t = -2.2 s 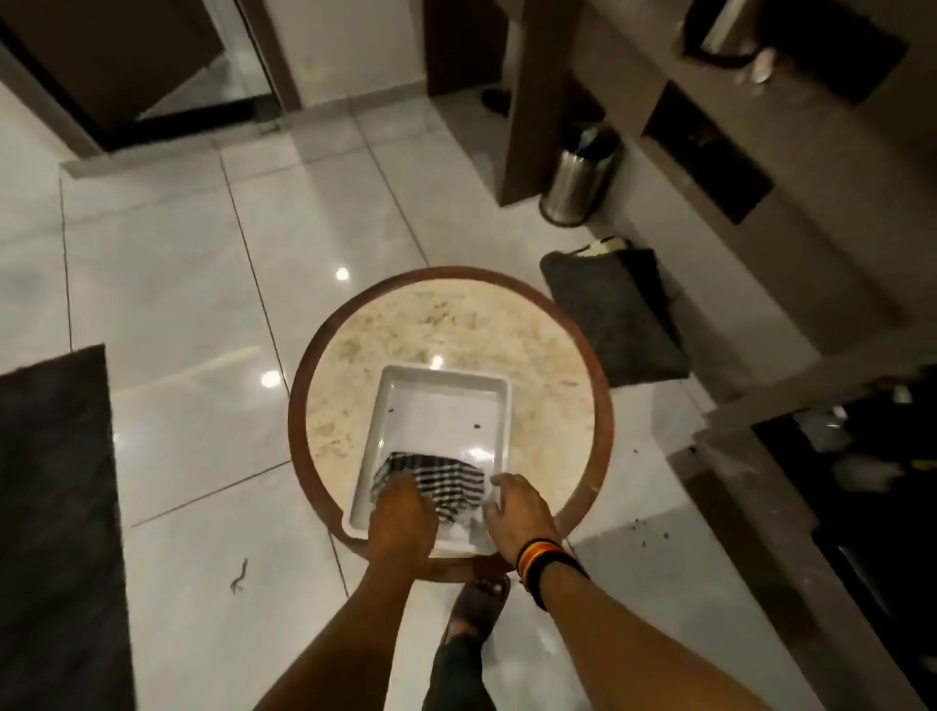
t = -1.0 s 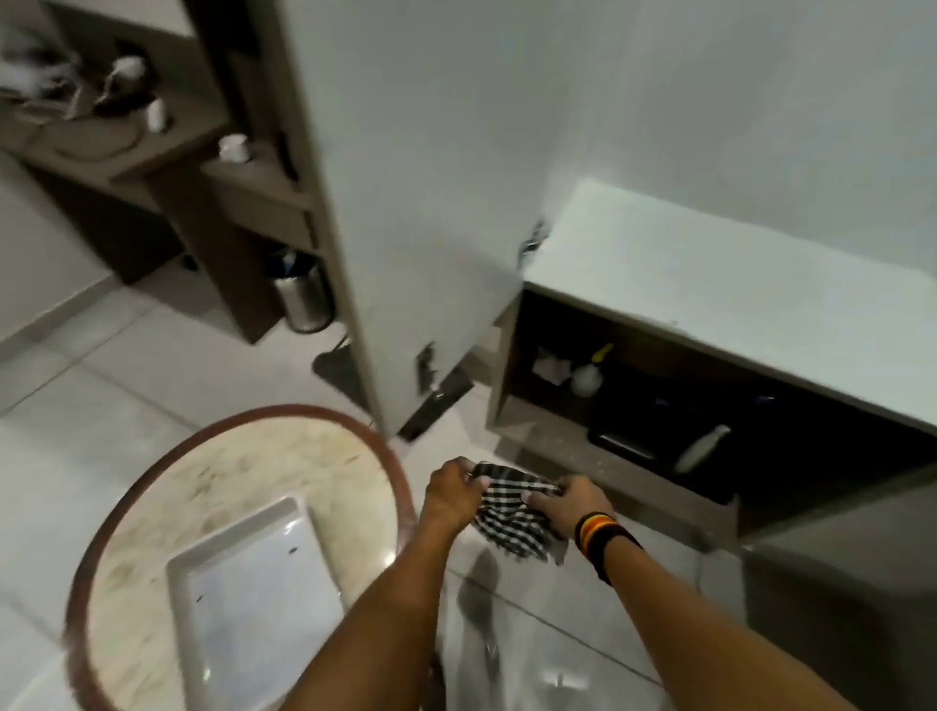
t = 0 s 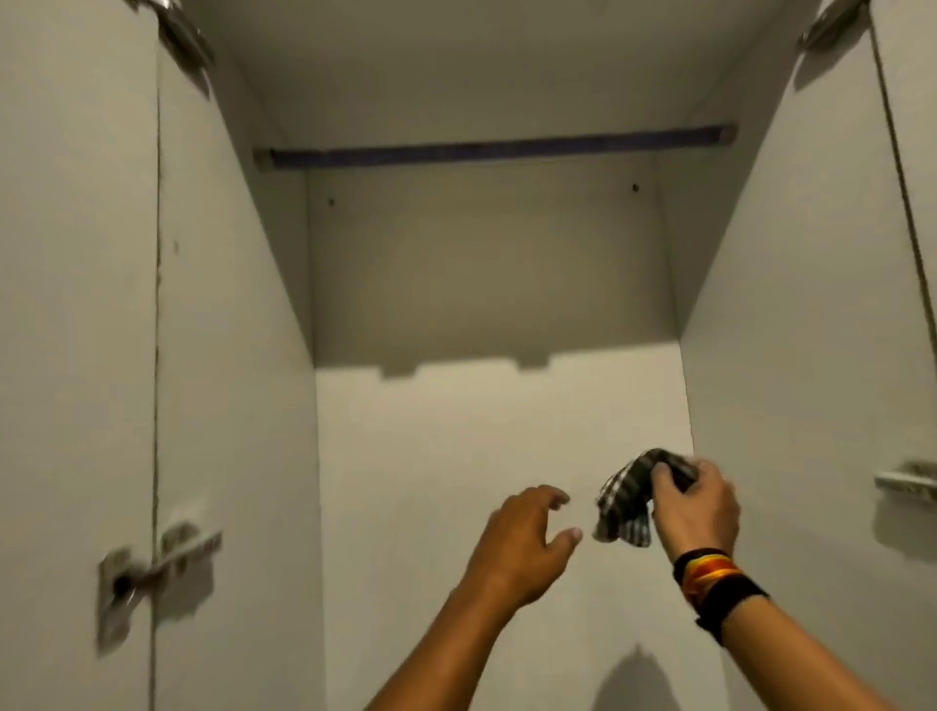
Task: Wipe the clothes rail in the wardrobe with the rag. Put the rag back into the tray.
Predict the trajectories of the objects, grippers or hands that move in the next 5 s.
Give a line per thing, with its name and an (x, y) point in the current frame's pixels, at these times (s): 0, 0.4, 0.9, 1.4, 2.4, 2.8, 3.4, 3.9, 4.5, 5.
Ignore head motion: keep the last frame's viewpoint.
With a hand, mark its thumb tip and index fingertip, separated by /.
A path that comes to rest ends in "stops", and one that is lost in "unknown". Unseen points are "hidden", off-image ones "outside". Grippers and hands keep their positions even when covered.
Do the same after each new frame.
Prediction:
black and white checkered rag: (638, 494) (708, 227) (681, 145) (545, 149) (477, 170) (322, 176) (362, 271) (420, 317) (492, 472) outside
left hand: (578, 532)/(567, 503) (454, 262)/(440, 209) (420, 175)/(401, 154) (420, 167)/(402, 160) (443, 157)/(449, 141) (287, 180)/(288, 155) (335, 276)/(333, 269) (391, 272)/(407, 303) (483, 467)/(472, 477) outside
right hand: (659, 467)/(668, 473) (717, 203)/(732, 190) (684, 130)/(700, 141) (524, 160)/(526, 150) (517, 203)/(543, 124) (513, 191)/(538, 142) (455, 280)/(474, 257) (427, 330)/(423, 323) (535, 451)/(550, 435) outside

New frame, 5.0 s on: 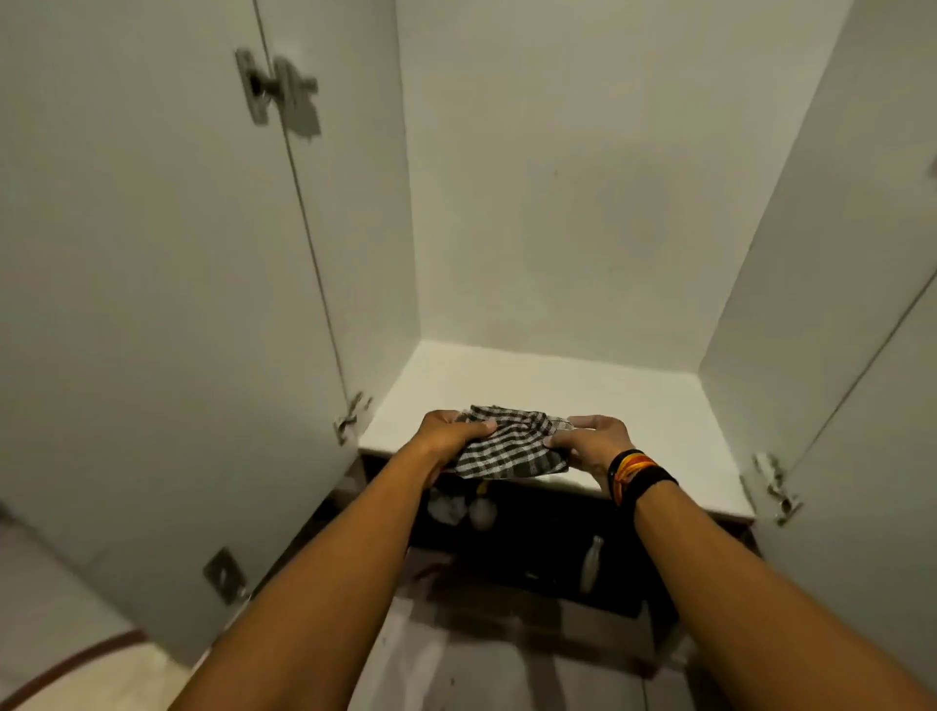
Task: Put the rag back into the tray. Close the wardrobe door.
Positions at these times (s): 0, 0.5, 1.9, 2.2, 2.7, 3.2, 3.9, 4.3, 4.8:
black and white checkered rag: (511, 443) outside hidden hidden hidden hidden hidden hidden hidden
wooden wardrobe door with keyhole lock: (871, 498) (871, 498) (871, 498) (871, 498) (871, 498) (871, 498) outside outside outside
left hand: (500, 428)/(486, 432) outside (372, 483)/(387, 414) (436, 61)/outside outside outside unknown
right hand: (543, 446)/(560, 429) (358, 699)/(362, 687) (465, 467)/(491, 412) (616, 91)/outside outside unknown

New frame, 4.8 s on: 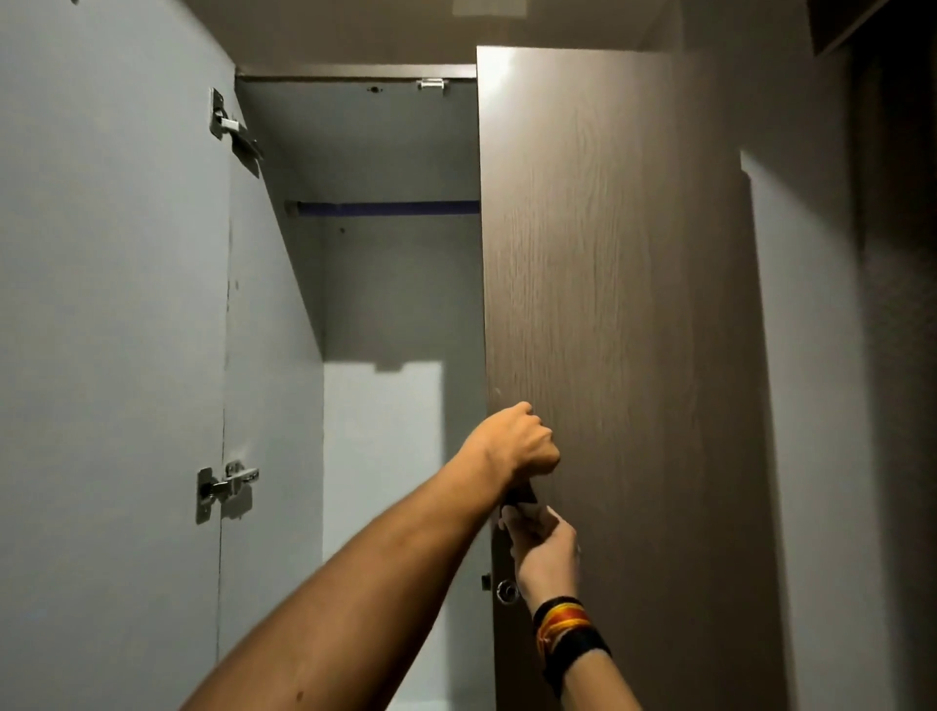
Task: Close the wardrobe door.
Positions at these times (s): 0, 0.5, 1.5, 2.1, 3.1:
wooden wardrobe door with keyhole lock: (630, 388) (630, 373) (608, 407) stops
wooden wardrobe door with slide bolt: (110, 367) (110, 367) (19, 377) (277, 441) (338, 413)
left hand: (519, 462)/(521, 458) (517, 465)/(534, 447) outside (310, 570)/(352, 584) (457, 502)/(464, 500)
right hand: (530, 523)/(519, 511) (523, 521)/(520, 505) outside (303, 511)/(320, 496) (461, 439)/(455, 441)

